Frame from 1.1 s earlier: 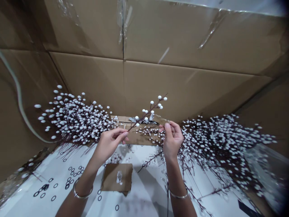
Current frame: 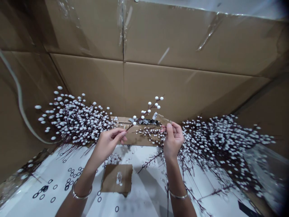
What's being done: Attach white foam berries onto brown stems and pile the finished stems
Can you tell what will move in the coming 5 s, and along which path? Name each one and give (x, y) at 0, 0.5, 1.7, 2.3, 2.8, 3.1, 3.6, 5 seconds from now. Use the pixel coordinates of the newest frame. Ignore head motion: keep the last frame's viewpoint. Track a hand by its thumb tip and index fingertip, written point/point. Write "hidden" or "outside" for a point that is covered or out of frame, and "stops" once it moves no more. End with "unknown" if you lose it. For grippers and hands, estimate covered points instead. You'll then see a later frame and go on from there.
brown stem with white berries: (144, 115) (145, 117) (143, 121) (146, 124) (145, 123) (145, 123) (143, 121) (158, 118)
small cardboard glue strip: (162, 119) (171, 118) (179, 118) (178, 118) (179, 118) (178, 119) (177, 119) (124, 169)
left hand: (126, 132)/(127, 134) (125, 133)/(127, 135) (124, 133)/(126, 136) (125, 135)/(127, 138) (125, 135)/(126, 137) (125, 135)/(126, 137) (122, 133)/(124, 135) (134, 136)/(134, 142)
right hand: (169, 124)/(170, 123) (178, 124)/(180, 123) (185, 124)/(187, 123) (186, 124)/(187, 123) (186, 124)/(188, 124) (186, 124)/(187, 123) (184, 124)/(185, 123) (139, 135)/(134, 132)

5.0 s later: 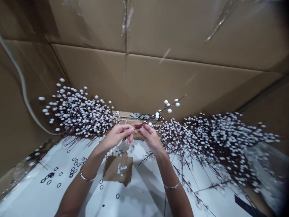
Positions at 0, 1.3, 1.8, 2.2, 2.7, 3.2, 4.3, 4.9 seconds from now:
brown stem with white berries: (160, 112) (151, 109) (151, 107) (145, 107) (143, 108) (143, 107) (149, 108) (158, 116)
left hand: (135, 129)/(136, 135) (135, 131)/(135, 127) (135, 128)/(134, 123) (135, 127)/(134, 123) (136, 128)/(136, 124) (136, 129)/(135, 125) (142, 138)/(143, 138) (147, 142)/(147, 148)
right hand: (140, 129)/(135, 126) (147, 125)/(145, 127) (146, 128)/(143, 128) (140, 132)/(142, 134) (141, 133)/(144, 136) (141, 132)/(142, 135) (143, 126)/(142, 130) (155, 121)/(156, 120)

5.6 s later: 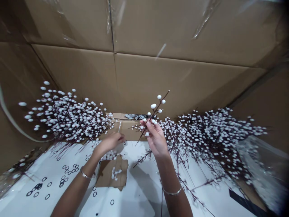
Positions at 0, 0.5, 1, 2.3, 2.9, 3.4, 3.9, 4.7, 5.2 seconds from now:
brown stem with white berries: (152, 117) (149, 116) (137, 120) (132, 121) (132, 121) (133, 121) (134, 121) (144, 120) (147, 120)
left hand: (125, 141)/(125, 144) (129, 148)/(128, 146) (128, 129)/(128, 125) (126, 127)/(125, 123) (128, 128)/(126, 124) (129, 130)/(128, 127) (131, 130)/(129, 127) (141, 145)/(143, 149) (139, 140)/(137, 143)
right hand: (148, 123)/(147, 121) (145, 123)/(143, 120) (135, 128)/(134, 125) (132, 129)/(131, 126) (132, 129)/(132, 127) (133, 129)/(132, 127) (134, 129)/(133, 128) (141, 124)/(138, 121) (152, 121)/(150, 116)

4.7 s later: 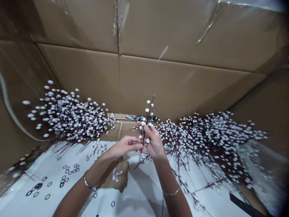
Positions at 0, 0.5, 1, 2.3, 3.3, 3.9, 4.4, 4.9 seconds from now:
brown stem with white berries: (147, 122) (150, 122) (154, 125) (136, 130) stops
white foam berry: hidden hidden hidden (127, 124) (130, 127) stops
left hand: (144, 147)/(145, 150) (141, 141)/(139, 145) (117, 149)/(118, 148) (127, 126)/(126, 122) (131, 130)/(127, 127) (131, 130)/(129, 127) (131, 132)/(129, 129) (129, 129)/(128, 124)
right hand: (144, 126)/(141, 123) (155, 123)/(153, 118) (155, 122)/(157, 120) (134, 131)/(136, 134) (134, 131)/(137, 135) (134, 131)/(136, 135) (134, 131)/(136, 135) (136, 130)/(136, 132)

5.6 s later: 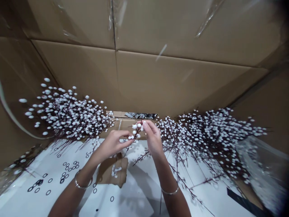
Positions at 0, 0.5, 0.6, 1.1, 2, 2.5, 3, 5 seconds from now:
brown stem with white berries: (137, 131) (145, 135) (146, 135) (148, 135) (138, 154) (139, 156) (140, 157) hidden
left hand: (133, 140)/(133, 140) (113, 146)/(115, 146) (107, 149)/(110, 148) (114, 144)/(119, 142) (126, 131)/(125, 126) (128, 132)/(125, 128) (127, 134)/(125, 130) unknown
right hand: (143, 124)/(140, 122) (148, 122)/(148, 124) (150, 122)/(149, 123) (153, 121)/(151, 123) (131, 133)/(130, 141) (131, 135)/(131, 141) (130, 136)/(130, 142) (152, 124)/(150, 114)

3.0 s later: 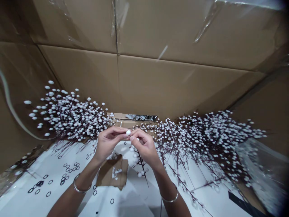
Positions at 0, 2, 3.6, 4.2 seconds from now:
right hand: (131, 138)/(131, 143) (152, 126)/(150, 116) (158, 120)/(155, 127) (153, 133)/(151, 135)

